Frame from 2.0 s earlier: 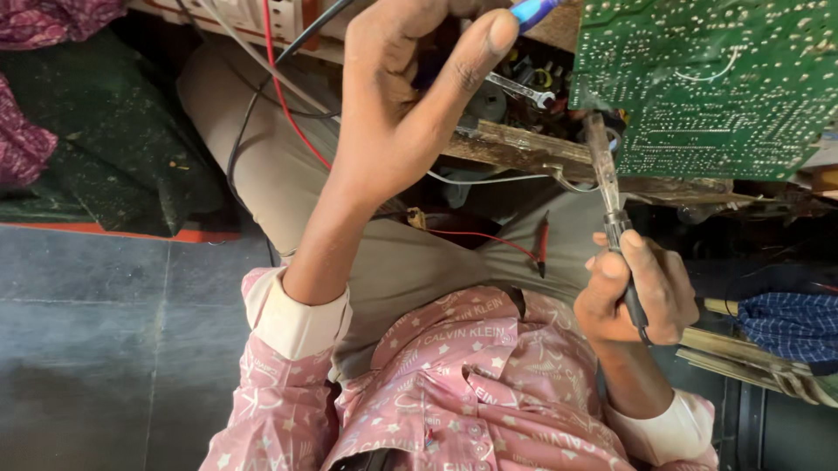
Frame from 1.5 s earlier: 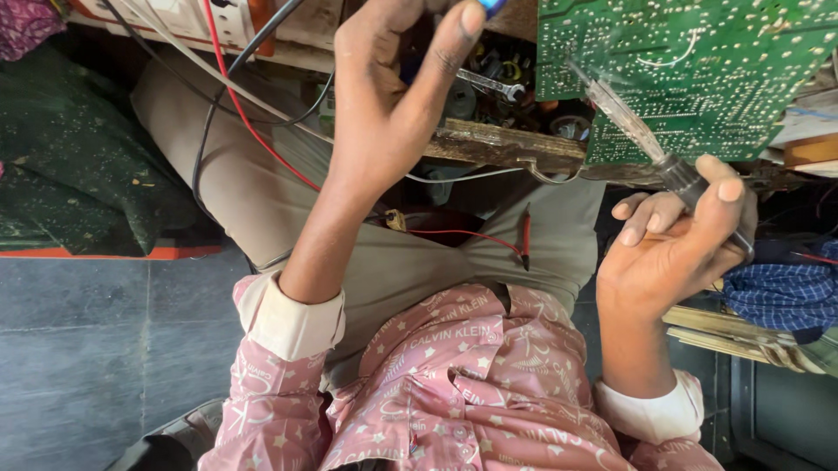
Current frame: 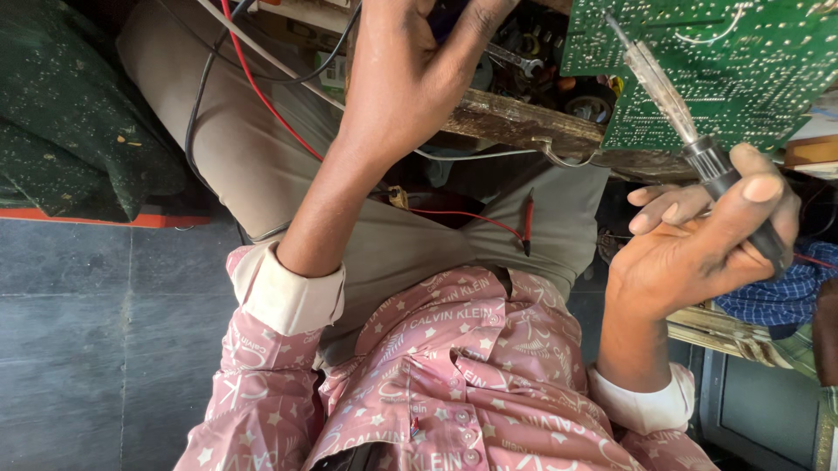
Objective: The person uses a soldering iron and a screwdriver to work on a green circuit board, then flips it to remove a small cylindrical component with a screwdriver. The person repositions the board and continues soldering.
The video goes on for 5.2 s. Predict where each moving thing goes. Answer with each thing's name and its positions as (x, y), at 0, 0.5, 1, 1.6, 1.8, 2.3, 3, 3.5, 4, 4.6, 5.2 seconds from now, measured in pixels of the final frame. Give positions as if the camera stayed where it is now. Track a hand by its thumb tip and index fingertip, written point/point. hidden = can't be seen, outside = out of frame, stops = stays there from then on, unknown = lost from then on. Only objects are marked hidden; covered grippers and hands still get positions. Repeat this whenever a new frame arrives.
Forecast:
soldering iron with black handle: (694, 141) (694, 142) (731, 157) (793, 138) (802, 157) (776, 157) (715, 132) (704, 137) (694, 158) (634, 167) (615, 172)
blue and purple toothbrush: hidden hidden (440, 3) outside outside outside outside outside (518, 15) outside outside
right hand: (769, 191)/(727, 161) (770, 190)/(725, 159) (819, 212)/(764, 191) (831, 177)/(807, 165) (837, 185)/(812, 170) outside/(815, 185) (806, 187)/(742, 165) (777, 193)/(731, 164) (772, 224)/(741, 197) (627, 233)/(669, 211) (598, 232)/(631, 213)

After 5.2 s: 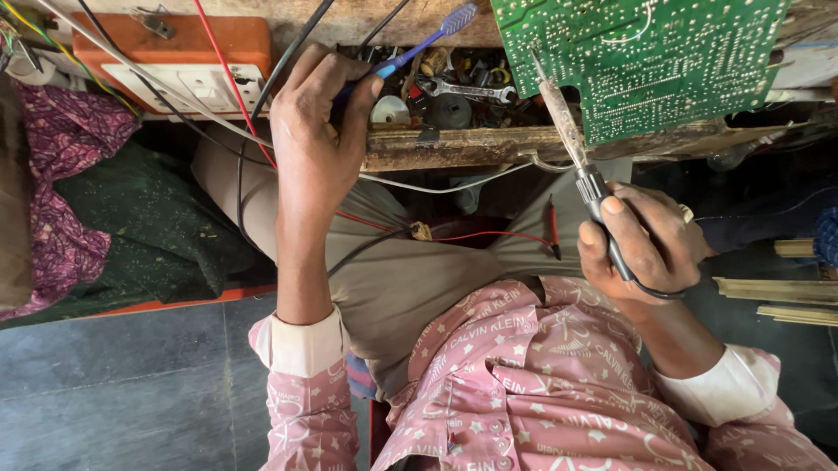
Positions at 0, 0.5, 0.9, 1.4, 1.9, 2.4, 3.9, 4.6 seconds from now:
right hand: (587, 224)/(608, 200) (588, 224)/(615, 195) (589, 221)/(616, 195) (588, 219)/(620, 194) (567, 223)/(586, 211) (570, 222)/(583, 214) (594, 222)/(584, 227) (561, 220)/(547, 229)

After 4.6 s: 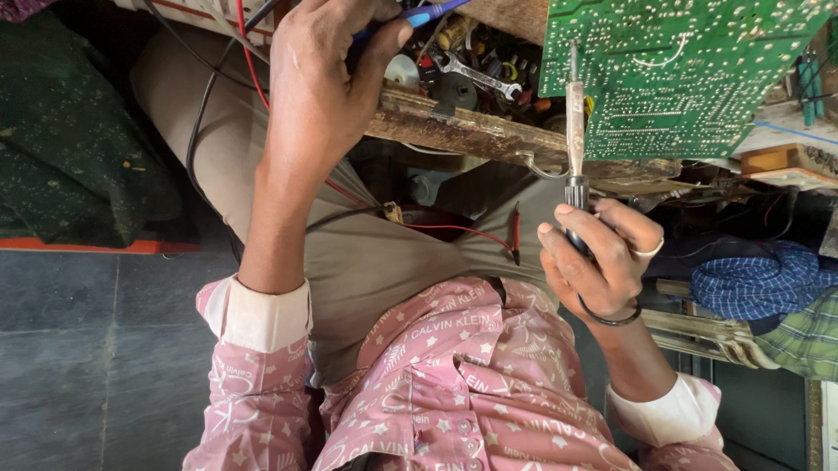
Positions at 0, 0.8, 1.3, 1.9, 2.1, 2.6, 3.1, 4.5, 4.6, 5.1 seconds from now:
soldering iron with black handle: (576, 173) (576, 173) (604, 183) (681, 140) (672, 137) (670, 139) (661, 152) (686, 135) (680, 133) (693, 137)
blue and purple toothbrush: (423, 16) (421, 17) (423, 17) (428, 14) (429, 13) (429, 12) (429, 14) (427, 14) (427, 14) (518, 35)
left hand: (399, 31)/(388, 18) (396, 33)/(386, 18) (401, 27)/(388, 20) (403, 28)/(387, 20) (406, 24)/(388, 20) (405, 25)/(387, 24) (406, 26)/(390, 18) (397, 29)/(389, 21) (402, 25)/(390, 19) (493, 34)/(501, 7)
right hand: (551, 225)/(541, 231) (559, 220)/(547, 228) (590, 234)/(579, 240) (772, 183)/(730, 177) (753, 179)/(716, 173) (751, 182)/(714, 173) (757, 179)/(704, 179) (770, 170)/(722, 176) (767, 166)/(716, 174) (777, 176)/(739, 174)

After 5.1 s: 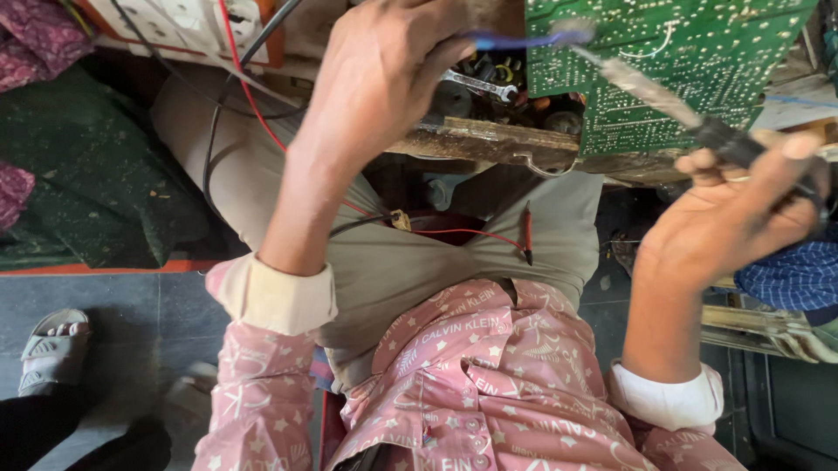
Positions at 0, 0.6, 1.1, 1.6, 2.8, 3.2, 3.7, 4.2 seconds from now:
soldering iron with black handle: (698, 124) (674, 140) (613, 167) (621, 163) (609, 171) (611, 171) (599, 172) (595, 155)
blue and purple toothbrush: (492, 43) (464, 61) (455, 30) stops
left hand: (468, 45)/(473, 19) (431, 67)/(412, 54) (420, 45)/(407, 36) (423, 45)/(407, 42) (421, 42)/(400, 43) (421, 40)/(403, 40) (423, 43)/(402, 40) (422, 39)/(408, 35)
right hand: (792, 158)/(752, 159) (742, 183)/(724, 184) (620, 210)/(636, 205) (627, 207)/(641, 206) (602, 219)/(633, 192) (609, 224)/(646, 186) (592, 219)/(626, 188) (594, 181)/(615, 177)

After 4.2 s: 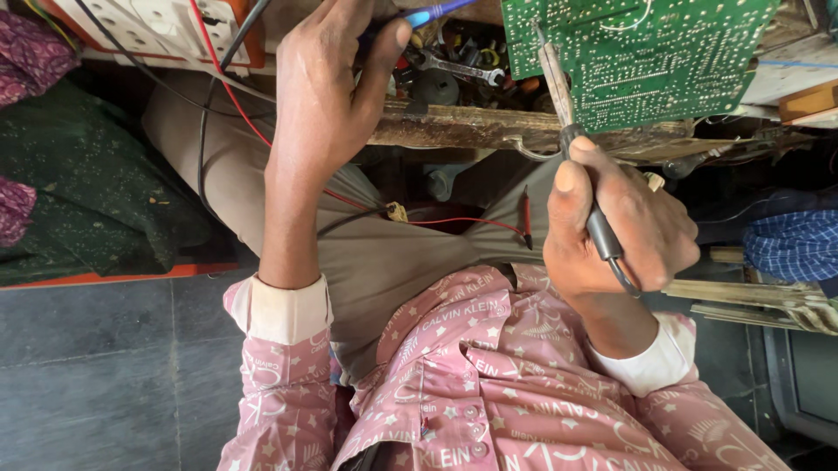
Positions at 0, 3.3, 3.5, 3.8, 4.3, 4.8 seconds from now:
blue and purple toothbrush: (427, 14) hidden hidden hidden hidden (451, 54)
large green circuit board with tan component side: (639, 46) (675, 46) (676, 54) (704, 47) (659, 53) (691, 58)
left hand: (395, 28)/(380, 25) outside outside outside outside outside

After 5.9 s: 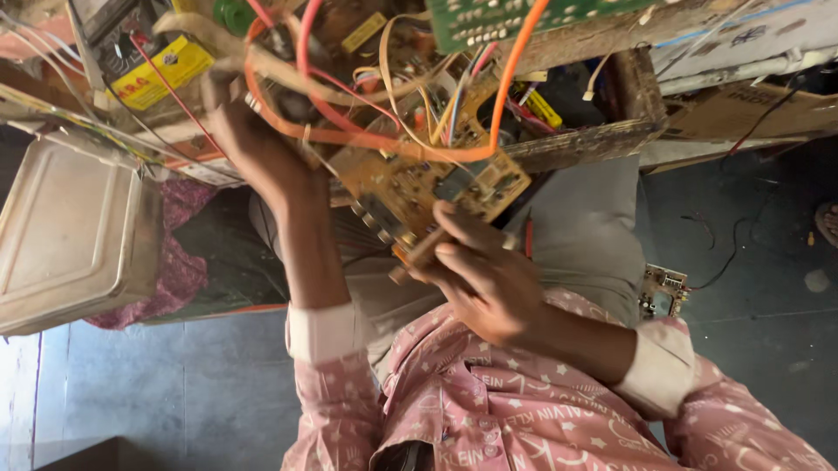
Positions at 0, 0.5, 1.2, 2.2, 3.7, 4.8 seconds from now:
large green circuit board with tan component side: (399, 111) (382, 109) (413, 118) (425, 129) (376, 134) (376, 134)
left hand: (236, 89)/(244, 66) (236, 31)/(218, 11) (434, 143)/(427, 115) (405, 133)/(412, 113) (419, 116)/(418, 93) (419, 112)/(418, 96)
right hand: (422, 271)/(445, 243) (383, 238)/(372, 223) (407, 230)/(402, 224) (556, 171)/(572, 147) outside outside

